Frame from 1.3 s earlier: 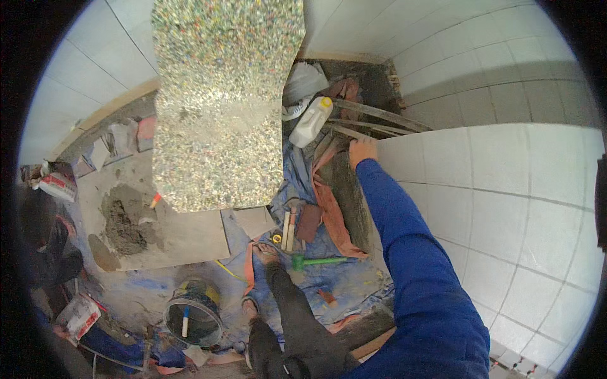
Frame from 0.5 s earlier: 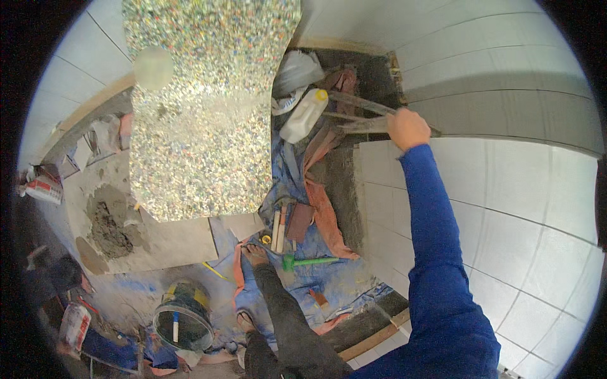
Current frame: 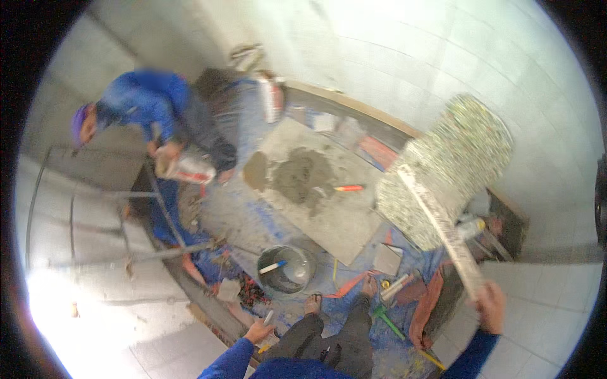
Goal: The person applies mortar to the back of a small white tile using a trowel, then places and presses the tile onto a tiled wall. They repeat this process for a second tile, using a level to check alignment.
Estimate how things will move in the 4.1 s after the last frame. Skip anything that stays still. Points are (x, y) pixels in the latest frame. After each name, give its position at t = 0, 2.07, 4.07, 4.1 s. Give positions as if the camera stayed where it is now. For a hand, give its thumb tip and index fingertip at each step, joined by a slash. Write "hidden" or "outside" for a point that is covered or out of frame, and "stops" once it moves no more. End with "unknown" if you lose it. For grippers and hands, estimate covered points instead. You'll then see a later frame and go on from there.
small white tile: (269, 317) (246, 332) (235, 366) (234, 366)
long flat straightedge strip: (443, 230) (399, 317) hidden hidden
left hand: (274, 331)/(270, 325) (256, 342)/(257, 336) outside/(248, 375) (237, 378)/(247, 374)
right hand: (480, 289)/(479, 285) (404, 328)/(407, 324) outside outside

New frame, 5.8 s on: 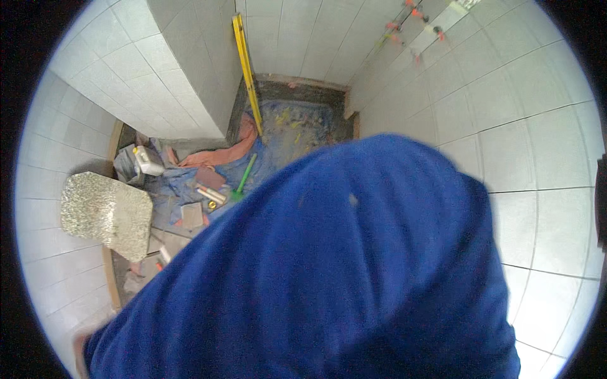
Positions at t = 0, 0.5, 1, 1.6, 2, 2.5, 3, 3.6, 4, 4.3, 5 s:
small white tile: (275, 273) (235, 156) (346, 32) (441, 10) outside outside outside stops
left hand: (184, 265)/(188, 258) (219, 147)/(233, 139) (335, 14)/(346, 19) outside outside outside outside stops
right hand: (167, 365)/(143, 351) (285, 61)/(285, 58) (359, 51)/(351, 55) (465, 38)/(441, 26) outside (556, 111)/(558, 110) (532, 172)/(542, 167) (535, 160)/(549, 162) (537, 165)/(552, 165) stops

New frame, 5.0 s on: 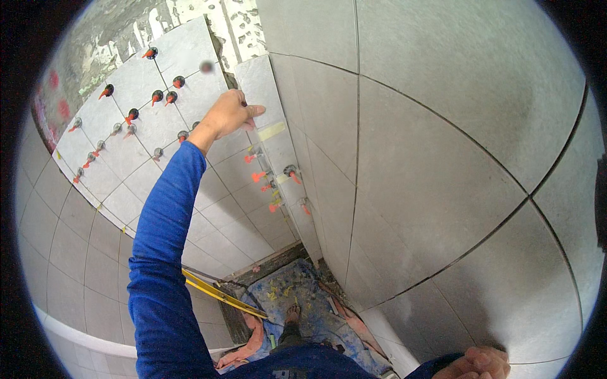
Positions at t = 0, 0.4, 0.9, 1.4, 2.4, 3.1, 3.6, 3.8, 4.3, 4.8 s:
left hand: (264, 107)/(248, 117) (264, 108)/(248, 116) (265, 108)/(249, 119) (265, 106)/(249, 117) (265, 109)/(242, 116) (264, 112)/(238, 110) (262, 115)/(238, 115) (263, 112)/(238, 115) (261, 113)/(237, 118) (266, 114)/(241, 119)

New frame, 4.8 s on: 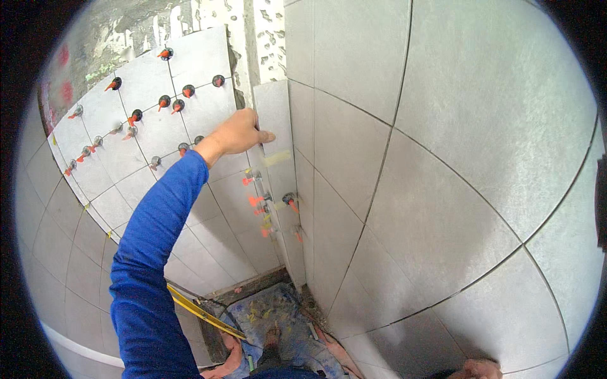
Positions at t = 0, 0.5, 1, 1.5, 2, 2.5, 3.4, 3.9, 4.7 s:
small white tile: (272, 116) (278, 115) (283, 113) (276, 131) outside outside outside outside outside
left hand: (274, 139)/(247, 140) (277, 136)/(256, 134) (279, 137)/(264, 128) (295, 168)/(314, 149) outside outside outside outside outside
right hand: outside (474, 357)/(486, 353) (475, 342)/(486, 342) outside outside outside outside outside outside

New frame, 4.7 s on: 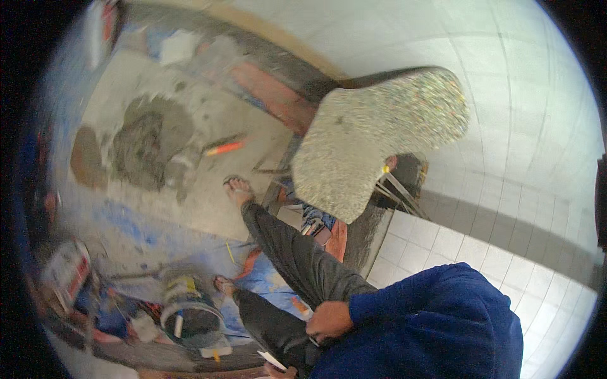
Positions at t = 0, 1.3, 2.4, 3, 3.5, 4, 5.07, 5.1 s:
small white tile: (272, 360) (455, 68) (476, 79) (480, 92) (475, 93) (483, 90) hidden hidden
chair with speckled foam padding: (370, 133) (375, 134) (396, 147) (403, 150) (394, 138) (387, 129) (419, 164) (415, 162)
white plastic jug with yellow cap: (381, 174) (381, 174) (381, 174) (381, 174) (383, 171) (374, 172) (401, 189) (401, 189)
left hand: (287, 361)/(273, 358) (443, 76)/(454, 63) (470, 86)/(468, 78) (467, 97)/(468, 89) (462, 100)/(475, 89) (465, 96)/(480, 85) (474, 135)/(472, 119) (472, 138)/(471, 122)
right hand: (320, 337)/(314, 328) (322, 193)/(320, 210) (337, 211)/(337, 224) (354, 211)/(350, 222) (377, 178)/(379, 184) (373, 176)/(374, 180) (384, 234)/(377, 227) (383, 231)/(376, 224)

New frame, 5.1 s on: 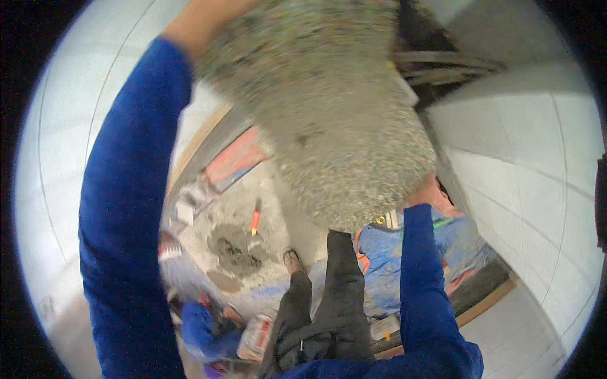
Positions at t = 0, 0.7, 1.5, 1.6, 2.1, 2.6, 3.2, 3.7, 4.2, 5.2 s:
small white tile: hidden (296, 355) (237, 313) (229, 306) (206, 283) (221, 310) (226, 309) (226, 305) (226, 305) (234, 314)
chair with speckled foam padding: (318, 104) (262, 138) stops
trowel with orange handle: (255, 228) (255, 228) (255, 228) (255, 228) (255, 228) (237, 219) (233, 256) (241, 239) (265, 237) (268, 241)
left hand: outside (303, 369)/(289, 353) (260, 316)/(261, 308) (240, 304)/(242, 297) (203, 290)/(204, 281) (218, 314)/(216, 311) (224, 315)/(221, 312) (224, 311)/(223, 306) (224, 310)/(222, 305) (232, 319)/(230, 317)
right hand: (429, 169)/(420, 160) (332, 329)/(341, 321) (270, 136)/(279, 132) (287, 109)/(294, 101) (260, 223)/(257, 213) (246, 219)/(247, 211) (241, 256)/(242, 252) (250, 235)/(243, 237) (275, 239)/(275, 235) (276, 242)/(279, 236)

